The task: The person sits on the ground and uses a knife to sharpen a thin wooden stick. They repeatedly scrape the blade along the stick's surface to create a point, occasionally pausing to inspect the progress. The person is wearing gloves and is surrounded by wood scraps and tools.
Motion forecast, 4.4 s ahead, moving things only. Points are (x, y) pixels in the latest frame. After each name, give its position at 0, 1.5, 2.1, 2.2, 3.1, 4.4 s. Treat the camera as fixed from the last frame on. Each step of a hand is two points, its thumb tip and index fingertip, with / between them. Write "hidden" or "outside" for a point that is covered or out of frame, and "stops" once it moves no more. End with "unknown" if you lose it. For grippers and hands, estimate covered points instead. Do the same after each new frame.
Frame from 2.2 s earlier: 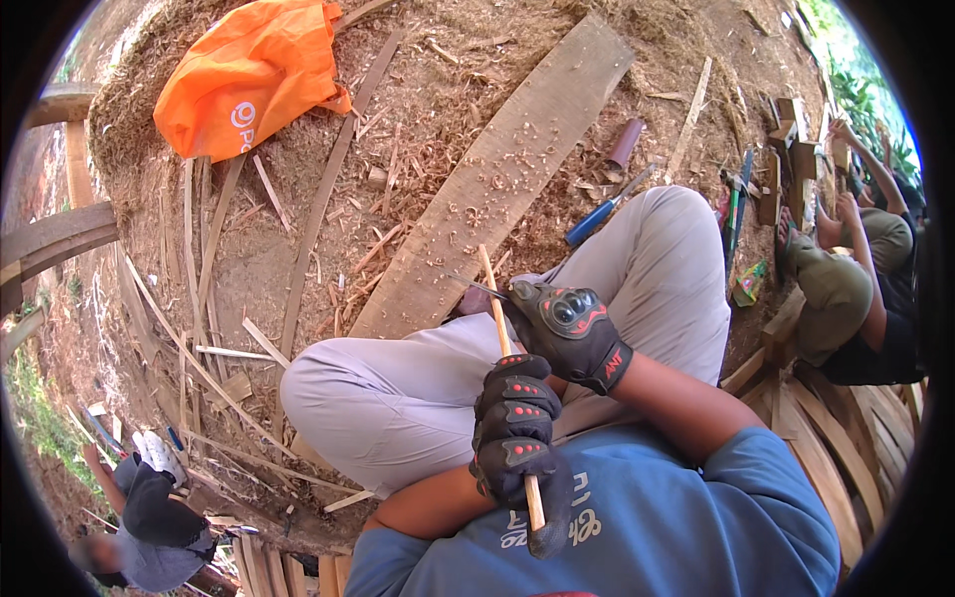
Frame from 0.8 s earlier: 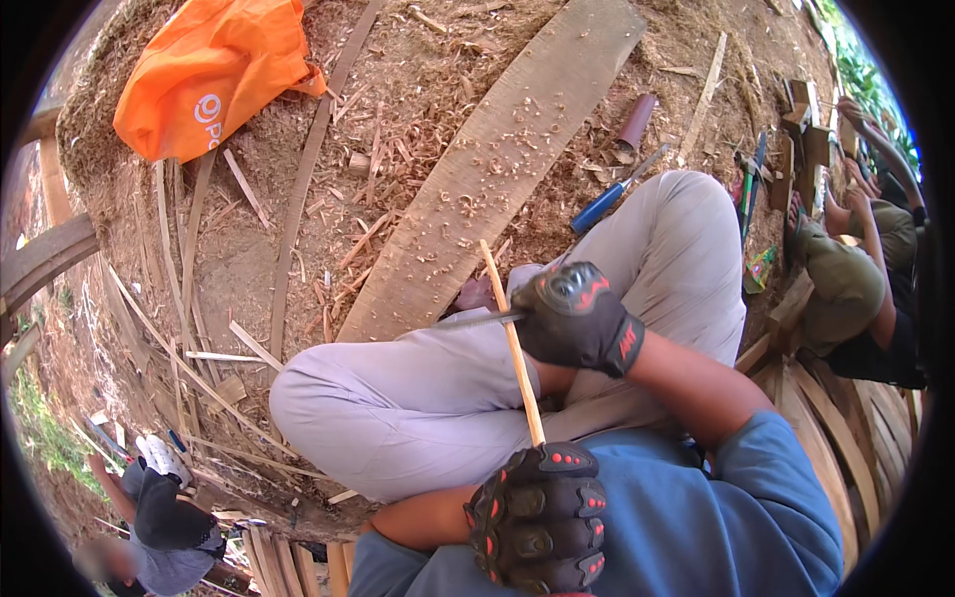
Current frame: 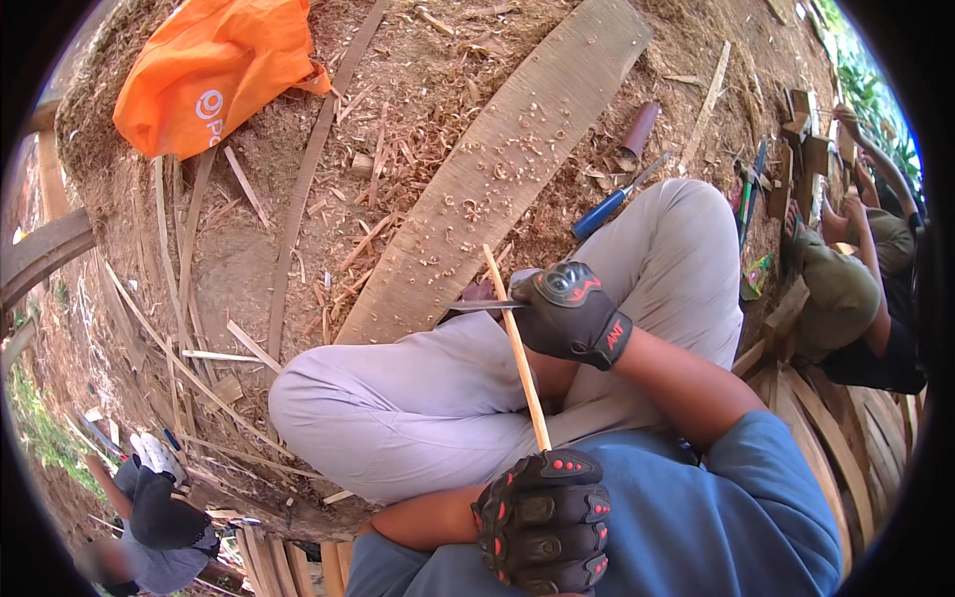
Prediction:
knife with dark blade: (492, 304) (489, 272) (486, 282) (485, 284) (484, 260) (480, 273)
right hand: (512, 308)/(527, 306) (505, 294)/(515, 293) (495, 302)/(505, 300) (496, 303)/(506, 300) (502, 285)/(513, 283) (494, 288)/(506, 287)

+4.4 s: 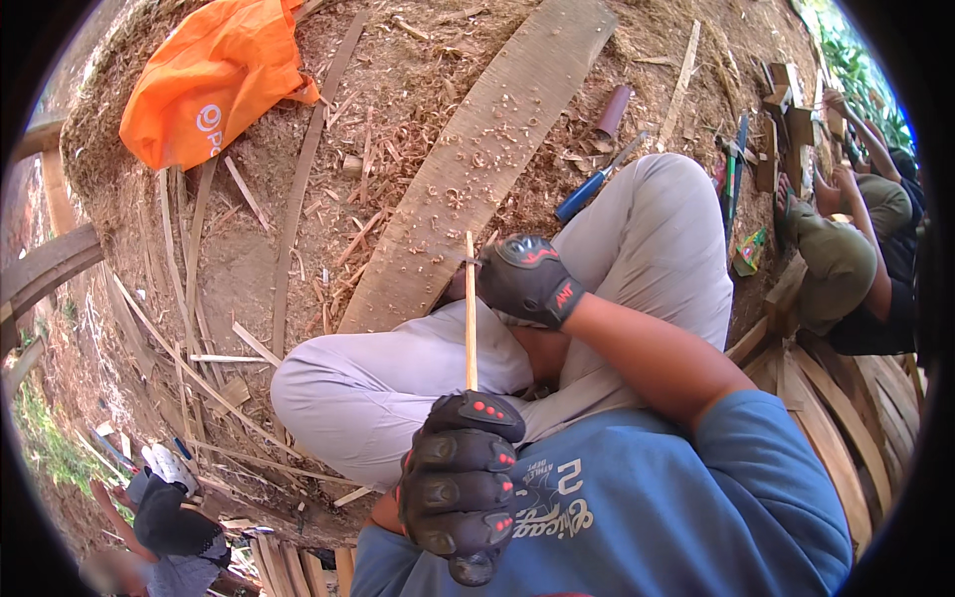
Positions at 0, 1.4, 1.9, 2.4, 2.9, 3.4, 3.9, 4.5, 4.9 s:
knife with dark blade: (470, 261) (475, 244) (461, 226) (475, 267) (478, 282) (487, 245) (483, 246) (472, 239) (469, 238)
right hand: (484, 275)/(496, 274) (493, 271)/(502, 268) (499, 259)/(506, 256) (507, 282)/(512, 279) (517, 273)/(522, 271) (517, 255)/(525, 252) (515, 255)/(521, 252) (503, 249)/(505, 243) (500, 252)/(505, 246)

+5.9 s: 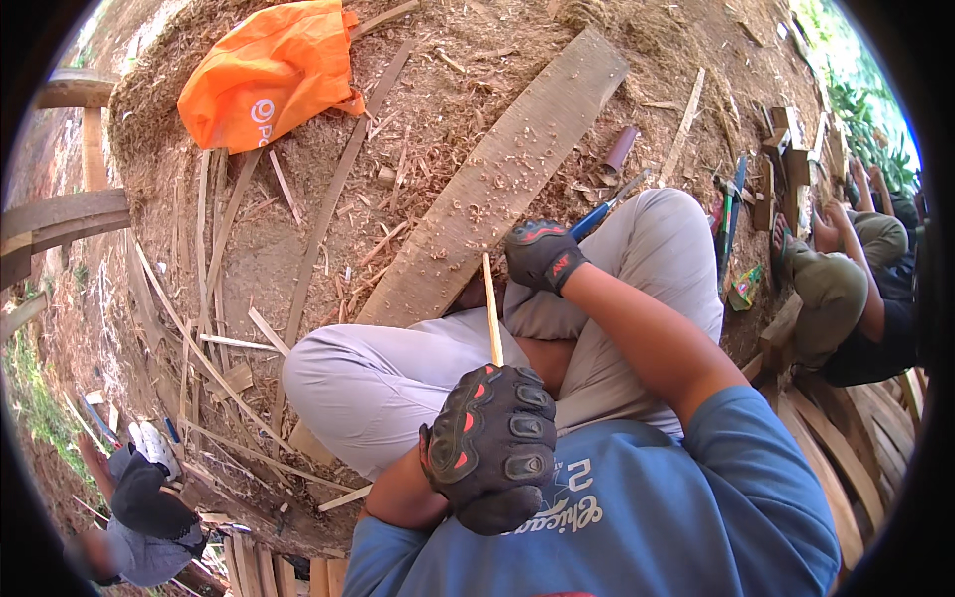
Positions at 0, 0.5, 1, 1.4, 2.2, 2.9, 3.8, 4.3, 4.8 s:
thin wooden stick: (494, 316) (497, 315) (498, 315) (501, 318) (627, 439) (663, 514) (627, 464) (552, 420) (516, 377)
knife with dark blade: (492, 246) (483, 246) (501, 244) (503, 236) (697, 313) (773, 449) (676, 345) (524, 244) (480, 227)
left hand: (533, 497)/(544, 462) (539, 508)/(561, 468) (564, 497)/(553, 473) (581, 501)/(579, 482) (637, 505)/(670, 508) (659, 529)/(674, 536) (645, 532)/(664, 513) (629, 468)/(618, 456) (602, 455)/(586, 436)
right hand: (520, 259)/(521, 254) (526, 255)/(527, 251) (532, 256)/(533, 251) (529, 229)/(536, 233) (612, 385)/(562, 382) (685, 507)/(627, 490) (613, 388)/(580, 399) (501, 269)/(499, 290) (502, 266)/(511, 264)

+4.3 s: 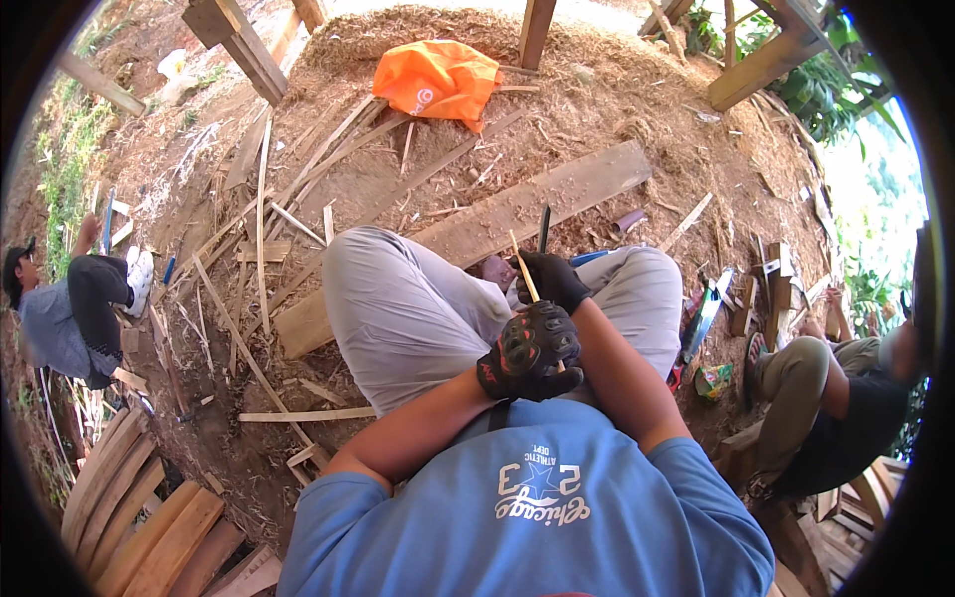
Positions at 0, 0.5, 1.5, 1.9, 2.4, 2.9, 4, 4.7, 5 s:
thin wooden stick: (530, 284) (515, 255) (514, 262) (515, 261) (515, 258) (517, 257) (519, 233) (479, 222) (510, 233)
knife with dark blade: (543, 236) (519, 221) (508, 258) (509, 257) (511, 259) (511, 255) (498, 238) (653, 206) (698, 235)
left hand: (578, 375)/(571, 356) (558, 344)/(549, 325) (546, 359)/(542, 331) (546, 367)/(539, 335) (550, 365)/(537, 333) (551, 366)/(541, 330) (512, 297)/(511, 295) (307, 195)/(340, 237) (321, 195)/(361, 221)
right hand: (521, 248)/(514, 263) (522, 249)/(528, 258) (521, 265)/(524, 269) (524, 265)/(527, 267) (523, 265)/(526, 266) (525, 263)/(528, 264) (516, 253)/(521, 253) (628, 218)/(609, 221) (667, 245)/(648, 247)

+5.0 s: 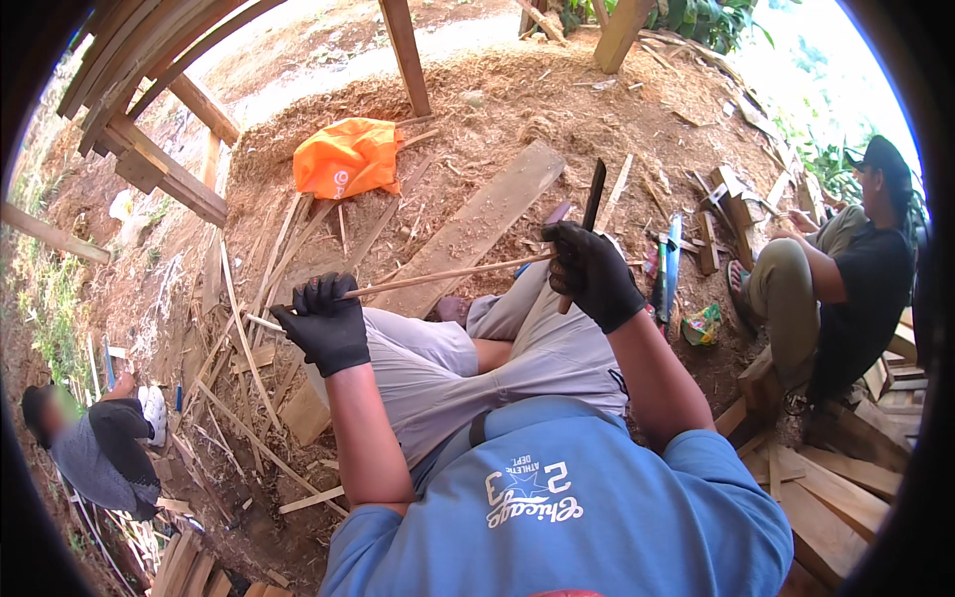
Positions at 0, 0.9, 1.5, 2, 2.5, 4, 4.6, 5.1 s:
thin wooden stick: (418, 279) (482, 269) (470, 277) (496, 297) (486, 274) (457, 304) (455, 300) (451, 298)
knife with dark blade: (592, 206) (651, 241) (637, 257) (556, 329) (538, 266) (492, 289) (482, 295) (469, 273)
left hand: (269, 301)/(304, 311) (315, 258)/(354, 273) (354, 252)/(365, 248) (449, 259)/(466, 285) (458, 286)/(456, 284) (491, 347)/(484, 349) (473, 338)/(471, 349) (471, 339)/(472, 356)
right hand: (566, 228)/(550, 238) (615, 264)/(608, 269) (595, 279)/(595, 295) (542, 326)/(551, 327) (521, 267)/(535, 272) (477, 330)/(488, 344) (488, 313)/(489, 336) (457, 294)/(469, 304)

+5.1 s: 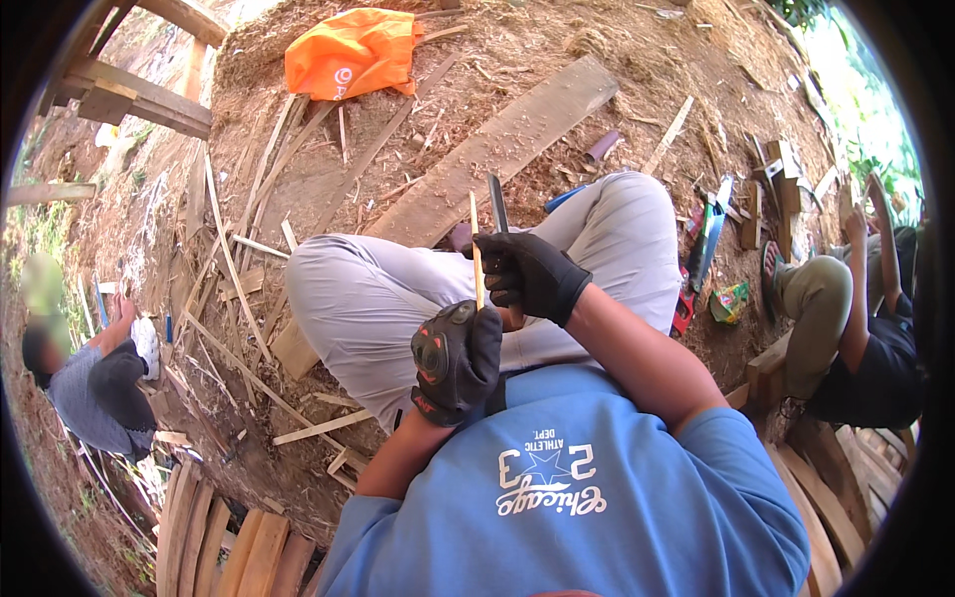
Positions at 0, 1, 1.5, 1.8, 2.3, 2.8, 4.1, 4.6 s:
knife with dark blade: (498, 212) (470, 276) (469, 280) (474, 261) (477, 247) (463, 246) stops
left hand: (499, 313)/(497, 329) (499, 325)/(492, 319) (497, 330)/(491, 320) (500, 333)/(491, 321) (498, 332)/(487, 320) (496, 332)/(479, 322) (471, 312)/(470, 310) (475, 315)/(467, 312)
right hand: (481, 236)/(494, 250) (503, 287)/(508, 284) (500, 291)/(497, 283) (503, 286)/(501, 279) (501, 270)/(507, 269) (499, 265)/(508, 266) (507, 260)/(512, 256) (506, 254)/(506, 253)

